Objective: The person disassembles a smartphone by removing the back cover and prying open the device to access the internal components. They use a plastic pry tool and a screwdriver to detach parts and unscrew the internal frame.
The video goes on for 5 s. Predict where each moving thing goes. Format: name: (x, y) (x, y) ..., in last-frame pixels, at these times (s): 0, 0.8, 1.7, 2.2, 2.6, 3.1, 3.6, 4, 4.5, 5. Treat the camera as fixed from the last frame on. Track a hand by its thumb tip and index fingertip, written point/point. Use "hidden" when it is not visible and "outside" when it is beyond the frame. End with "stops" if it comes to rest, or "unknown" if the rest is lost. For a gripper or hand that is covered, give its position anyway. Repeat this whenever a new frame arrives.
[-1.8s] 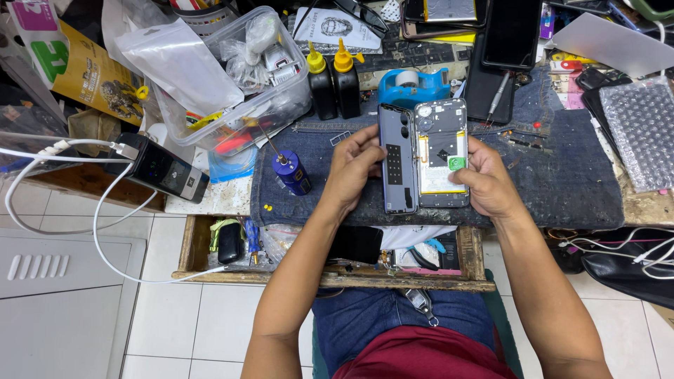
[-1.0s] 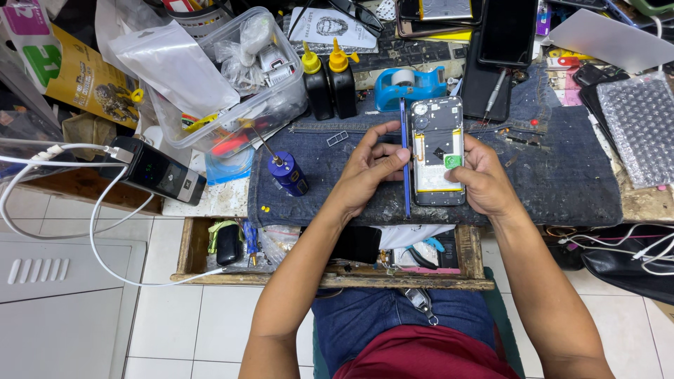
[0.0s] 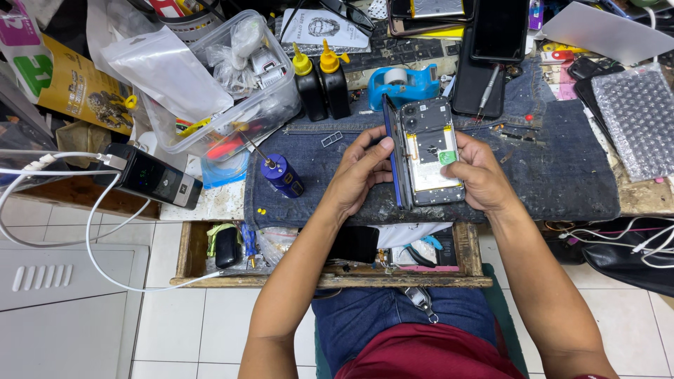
left hand: (389, 142)/(396, 130) (399, 156)/(399, 130) (401, 160)/(404, 137) (401, 160)/(403, 138) (401, 158)/(402, 137) (400, 158)/(402, 137) (402, 165)/(402, 134) (403, 166)/(399, 133) (406, 167)/(400, 133) (412, 163)/(403, 129)
right hand: (445, 170)/(429, 139) (420, 165)/(448, 114) (414, 159)/(430, 129) (413, 159)/(429, 129) (413, 160)/(428, 130) (414, 158)/(430, 128) (422, 154)/(443, 111) (417, 153)/(423, 120) (427, 163)/(438, 107) (421, 152)/(439, 100)

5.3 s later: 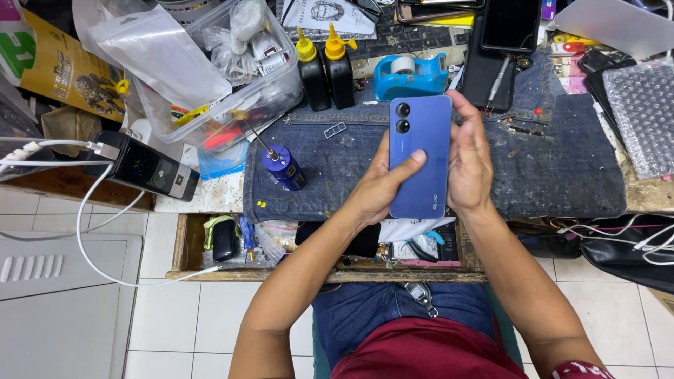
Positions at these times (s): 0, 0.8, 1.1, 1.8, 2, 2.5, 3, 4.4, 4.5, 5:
opened smartphone body with exposed battery: (430, 142) (407, 141) (409, 142) (407, 149) (407, 149) (413, 160) (430, 153) (430, 154) (427, 156) (422, 159)
blue phone back cover: (419, 157) (406, 139) (410, 140) (426, 132) (441, 128) (492, 119) stops
left hand: (421, 155)/(416, 123) (404, 167)/(382, 96) (413, 172)/(380, 93) (410, 166)/(378, 88) (410, 169)/(380, 91) (397, 179)/(399, 99) (397, 157)/(405, 141) (402, 153)/(402, 148) stops
right hand: (468, 125)/(453, 94) (405, 195)/(414, 137) (414, 198)/(419, 140) (439, 179)/(436, 130) (458, 169)/(457, 125) (468, 154)/(499, 121) (436, 159)/(443, 140) (433, 158)/(446, 135) (431, 159)/(446, 132) (431, 162)/(457, 124)

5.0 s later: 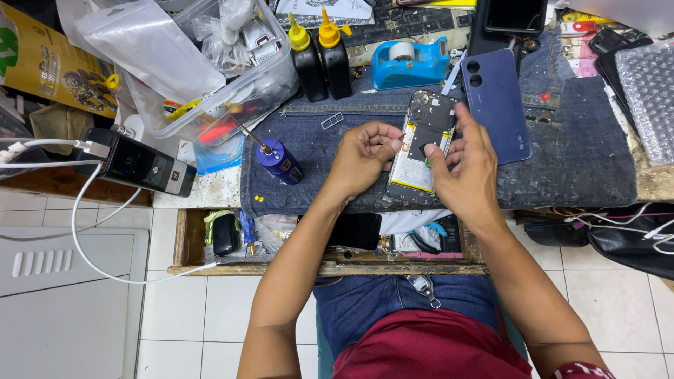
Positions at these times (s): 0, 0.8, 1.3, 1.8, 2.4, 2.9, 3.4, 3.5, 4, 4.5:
opened smartphone body with exposed battery: (422, 146) (416, 148) (416, 151) (412, 151) (406, 151) stops
tiny thin phone component: hidden hidden hidden (405, 141) (401, 140) (401, 135) (378, 115) (373, 111) stops
left hand: (400, 144)/(402, 137) (401, 142)/(402, 138) (397, 136)/(401, 139) (401, 146)/(400, 137) (398, 142)/(398, 136) (395, 134)/(396, 132) (365, 116)/(359, 124) (365, 120)/(361, 108) (373, 117)/(368, 116) (365, 111)/(361, 112)
right hand: (432, 150)/(458, 109) (408, 145)/(415, 135) (414, 140)/(417, 132) (411, 139)/(413, 132) (407, 141)/(413, 134) (410, 138)/(416, 132) (398, 121)/(405, 116) (386, 109)/(392, 103) (380, 117)/(386, 109) (382, 115)/(388, 114)

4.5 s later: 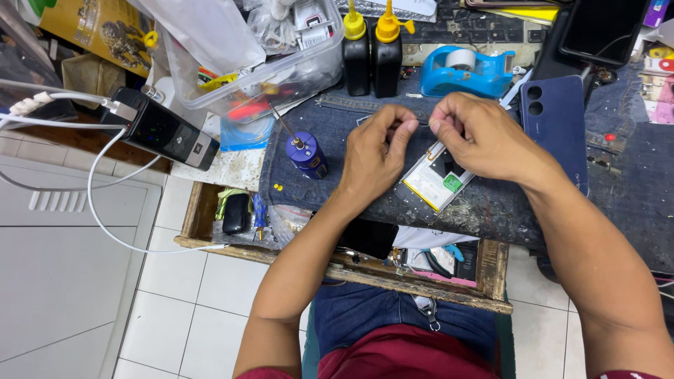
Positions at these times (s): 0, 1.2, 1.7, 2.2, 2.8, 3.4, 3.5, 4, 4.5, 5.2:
green toothbrush: hidden hidden hidden hidden hidden (493, 162) (475, 104) (452, 105) (464, 113) (460, 125)
white cloth: (430, 238) (430, 238) (427, 265) (455, 262) (451, 264) (422, 261) stops
black phone screen panel: (368, 237) (368, 237) (371, 252) (359, 256) (359, 239) stops
left hand: (417, 122)/(411, 121) (410, 126)/(405, 122) (411, 124)/(407, 120) (410, 125)/(405, 121) (408, 120)/(404, 116) (400, 114)/(403, 107) (398, 112)/(403, 106) (397, 114)/(404, 116) (415, 127)/(417, 124) (416, 128)/(421, 118)
right hand: (433, 127)/(439, 127) (412, 240)/(419, 232) (441, 288)/(424, 254) (387, 256)/(385, 242) (395, 275)/(405, 260) (471, 160)/(457, 114) (458, 118)/(445, 76) (435, 110)/(441, 95) (435, 120)/(443, 118) (427, 122)/(428, 129)

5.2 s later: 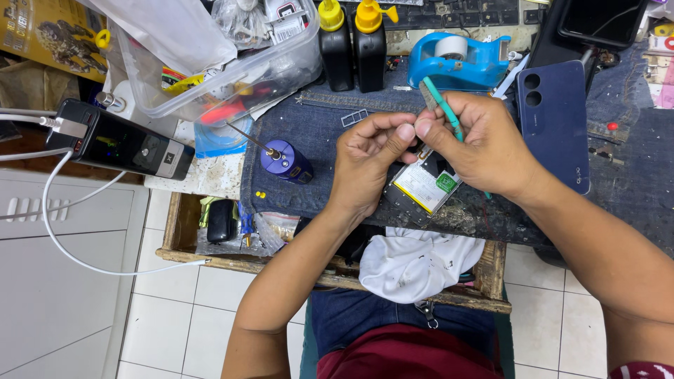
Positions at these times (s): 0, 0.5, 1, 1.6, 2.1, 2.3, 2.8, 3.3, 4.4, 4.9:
green toothbrush: (456, 128) (467, 110) (483, 103) (486, 108) (468, 131) (468, 129) (465, 132) (464, 119) (479, 116) (464, 122)
tiny thin phone component: (415, 128) (409, 126) (402, 124) hidden hidden hidden hidden hidden (408, 131) (411, 134)
left hand: (408, 131)/(412, 118) (396, 122)/(397, 112) (404, 134)/(379, 88) (401, 132)/(370, 86) (415, 150)/(389, 97) (415, 148)/(390, 96) (416, 151)/(393, 99) (404, 134)/(372, 93) (403, 138)/(382, 91) (396, 135)/(403, 115)
right hand: (419, 126)/(421, 131) (444, 116)/(425, 89) (442, 110)/(433, 94) (446, 121)/(436, 105) (433, 141)/(425, 132) (432, 142)/(429, 128) (431, 152)/(434, 136) (437, 136)/(437, 103) (442, 114)/(434, 102) (434, 123)/(429, 112)

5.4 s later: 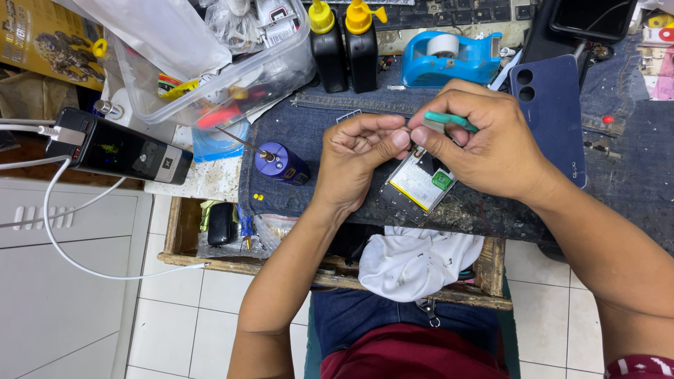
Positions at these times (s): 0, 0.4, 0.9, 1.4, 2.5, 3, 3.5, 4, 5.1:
green toothbrush: (461, 122) (461, 123) (467, 122) (470, 121) (486, 111) (435, 93) stops
left hand: (399, 138)/(400, 122) (410, 143)/(412, 130) (409, 135)/(407, 124) (413, 138)/(411, 125) (399, 142)/(398, 137) (389, 136)/(396, 124) (420, 160)/(412, 138) (422, 158)/(419, 149) (419, 153)/(416, 148)
right hand: (414, 135)/(416, 124) (424, 136)/(425, 125) (431, 130)/(433, 121) (429, 134)/(429, 127) (451, 108)/(452, 93) (448, 125)/(438, 112) (432, 141)/(428, 131) (435, 142)/(433, 137) (440, 135)/(442, 117)

